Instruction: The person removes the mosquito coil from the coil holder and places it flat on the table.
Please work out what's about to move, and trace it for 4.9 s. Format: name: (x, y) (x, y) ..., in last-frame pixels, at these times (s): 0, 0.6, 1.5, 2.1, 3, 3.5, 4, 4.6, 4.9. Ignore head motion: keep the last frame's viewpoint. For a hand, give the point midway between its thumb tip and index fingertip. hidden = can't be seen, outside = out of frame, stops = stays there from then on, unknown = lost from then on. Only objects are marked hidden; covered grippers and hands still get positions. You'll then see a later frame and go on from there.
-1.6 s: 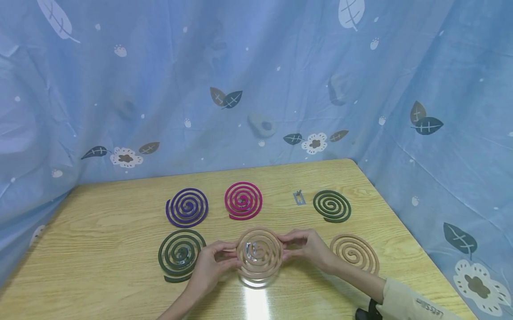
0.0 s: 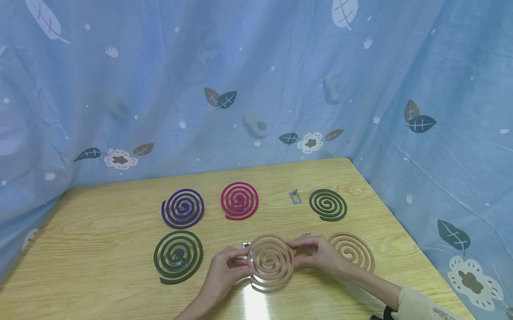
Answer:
tan mosquito coil: (271, 261) (275, 262) (281, 262) stops
left hand: (254, 263) (258, 264) (265, 266) stops
right hand: (291, 256) (295, 257) (302, 258) stops

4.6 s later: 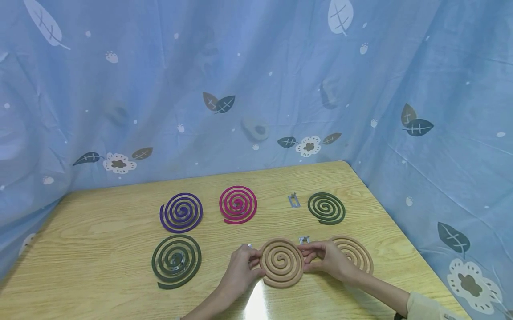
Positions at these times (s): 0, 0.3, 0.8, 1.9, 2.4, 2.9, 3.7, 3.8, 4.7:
left hand: (267, 267) (267, 268) (267, 269) (265, 270) (265, 268) (255, 241) (238, 212) (236, 210) (226, 203)
right hand: (302, 261) (302, 261) (302, 262) (301, 263) (301, 259) (290, 241) (267, 211) (265, 208) (260, 204)

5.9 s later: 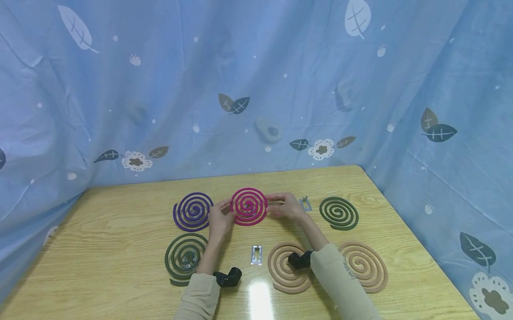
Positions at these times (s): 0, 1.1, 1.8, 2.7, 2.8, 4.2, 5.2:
pink mosquito coil: (249, 206) (249, 205) (254, 204) (259, 205) (260, 206) (272, 212) (280, 214)
left hand: (234, 207) (234, 207) (239, 206) (245, 207) (245, 207) (257, 215) (265, 217)
right hand: (267, 204) (267, 203) (272, 203) (277, 206) (278, 207) (289, 213) (298, 215)

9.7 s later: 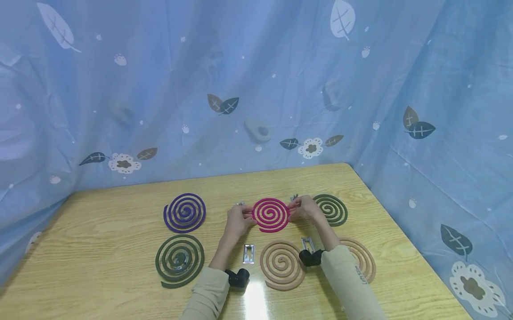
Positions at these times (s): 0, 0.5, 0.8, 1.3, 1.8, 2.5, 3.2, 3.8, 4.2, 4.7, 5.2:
left hand: (255, 217) (257, 214) (258, 211) (254, 219) (239, 233) (200, 246) (159, 263) (151, 266) (157, 266) stops
right hand: (290, 216) (291, 210) (290, 206) (284, 211) (270, 221) (246, 238) (224, 244) (205, 249) (200, 250) stops

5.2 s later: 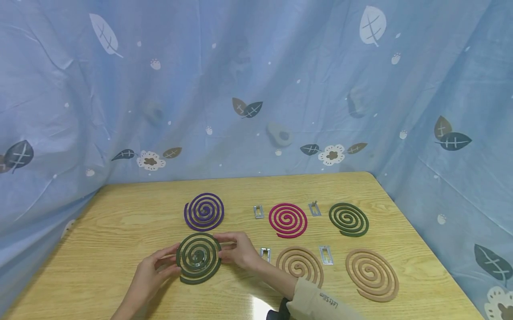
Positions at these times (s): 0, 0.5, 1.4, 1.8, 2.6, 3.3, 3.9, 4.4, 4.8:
dark green mosquito coil: (199, 258) (199, 257) (202, 255) (204, 256) (207, 257) (215, 260) (221, 260) (225, 263) (231, 264)
left hand: (179, 260) (179, 259) (183, 261) (186, 262) (188, 265) (196, 268) (203, 266) (206, 269) (212, 271)
right hand: (215, 248) (217, 249) (220, 254) (222, 255) (225, 256) (235, 258) (241, 258) (244, 260) (250, 262)

